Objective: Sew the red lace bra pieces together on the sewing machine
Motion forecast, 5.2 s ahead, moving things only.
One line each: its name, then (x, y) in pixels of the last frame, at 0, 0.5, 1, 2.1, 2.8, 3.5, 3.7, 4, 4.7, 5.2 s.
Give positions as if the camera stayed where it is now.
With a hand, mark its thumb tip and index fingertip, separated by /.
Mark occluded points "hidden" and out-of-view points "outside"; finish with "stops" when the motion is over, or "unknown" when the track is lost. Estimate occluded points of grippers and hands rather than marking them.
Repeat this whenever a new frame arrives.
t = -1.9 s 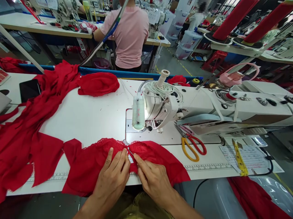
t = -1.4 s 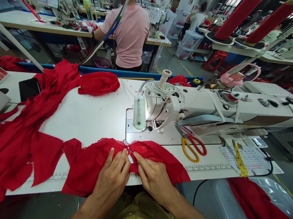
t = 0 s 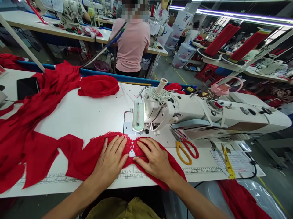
red lace bra: (132, 151) (134, 148) (134, 148) (134, 147) stops
pink-handled awl: (133, 161) (138, 155) (140, 154) (144, 153) stops
left hand: (125, 152)/(127, 139) (127, 151)/(128, 136) (126, 151)/(128, 136) (131, 157)/(128, 134) (130, 156)/(128, 133) unknown
right hand: (135, 156)/(137, 142) (135, 160)/(140, 139) (135, 160)/(140, 138) (140, 168)/(139, 138) stops

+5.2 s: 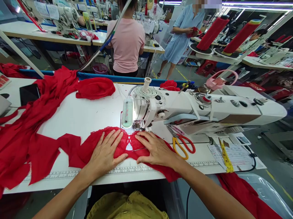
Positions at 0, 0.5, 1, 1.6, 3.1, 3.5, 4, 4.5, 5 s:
red lace bra: (129, 144) (129, 145) (124, 149) (124, 148) (128, 146) (127, 146) (128, 147) (130, 148) (130, 147)
pink-handled awl: (139, 150) (138, 157) (131, 149) (128, 148) (130, 141) (129, 138) (129, 139) (134, 157) (136, 156)
left hand: (126, 153)/(123, 132) (122, 155)/(126, 143) (126, 170)/(127, 157) (126, 168)/(127, 158) (117, 160)/(126, 152) (120, 156)/(125, 153) (121, 160)/(125, 159) (127, 152)/(128, 142) (128, 156)/(126, 137)
right hand: (136, 164)/(134, 136) (136, 148)/(130, 145) (127, 144)/(124, 145) (124, 149)/(124, 145) (128, 139)/(129, 138) (127, 138)/(130, 139) (126, 138)/(130, 140) (129, 157)/(130, 146) (132, 161)/(134, 141)

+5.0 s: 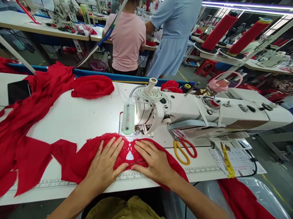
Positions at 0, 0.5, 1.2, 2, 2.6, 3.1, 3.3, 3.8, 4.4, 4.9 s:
pink-handled awl: (136, 162) (136, 156) (138, 156) (139, 157) (143, 162) (136, 142) (136, 141) (133, 143) (184, 117) (181, 82)
left hand: (127, 162)/(125, 141) (127, 158)/(126, 137) (127, 159)/(126, 137) (127, 159)/(126, 137) (126, 159)/(126, 142) (133, 171)/(133, 156) (135, 174)/(133, 156) (135, 172)/(134, 156) (133, 172)/(135, 156) (126, 167)/(132, 156)
right hand: (132, 167)/(134, 145) (132, 163)/(136, 140) (132, 163)/(136, 141) (133, 163)/(135, 141) (135, 161)/(134, 145) (139, 140)/(131, 137) (138, 139)/(129, 135) (136, 140)/(126, 136) (199, 119)/(176, 109) unknown

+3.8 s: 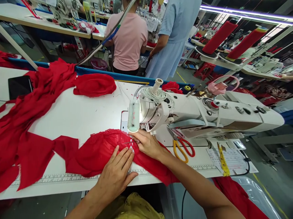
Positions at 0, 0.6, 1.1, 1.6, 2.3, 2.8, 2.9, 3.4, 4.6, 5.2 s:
red lace bra: (131, 146) (131, 145) (133, 147) (134, 146) (129, 152) (99, 216) (78, 153) (78, 131) (97, 118) (106, 112)
pink-handled awl: (135, 141) (190, 115) (189, 82) (187, 45) stops
left hand: (136, 169)/(135, 153) (134, 168)/(136, 153) (128, 163)/(134, 153) (113, 170)/(120, 164) (107, 180)/(110, 166) (101, 211)/(108, 205) (96, 165)/(103, 165) (91, 165)/(92, 162) (130, 139)/(129, 125) (133, 137)/(133, 128)
right hand: (137, 138)/(128, 133) (203, 117)/(182, 107) unknown

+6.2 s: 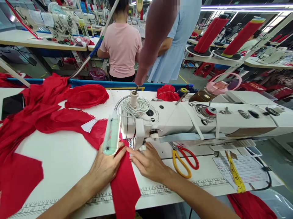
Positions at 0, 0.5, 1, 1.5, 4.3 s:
red lace bra: (93, 127) (92, 126) (94, 121) (95, 119) (113, 183)
left hand: (114, 156)/(127, 147) (114, 154)/(126, 144) (115, 152)/(124, 142) (113, 150)/(119, 141) (81, 177)/(84, 174)
right hand: (131, 157)/(127, 149) (130, 157)/(127, 146) (125, 167)/(125, 153) (124, 173)/(125, 153) (157, 193)/(158, 183)

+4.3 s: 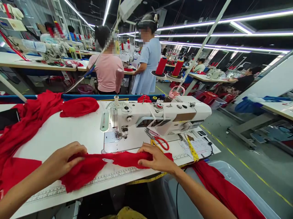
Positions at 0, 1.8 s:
red lace bra: (108, 158) outside
left hand: (86, 155)/(86, 157) (225, 166)/(230, 171)
right hand: (138, 160)/(139, 156) outside

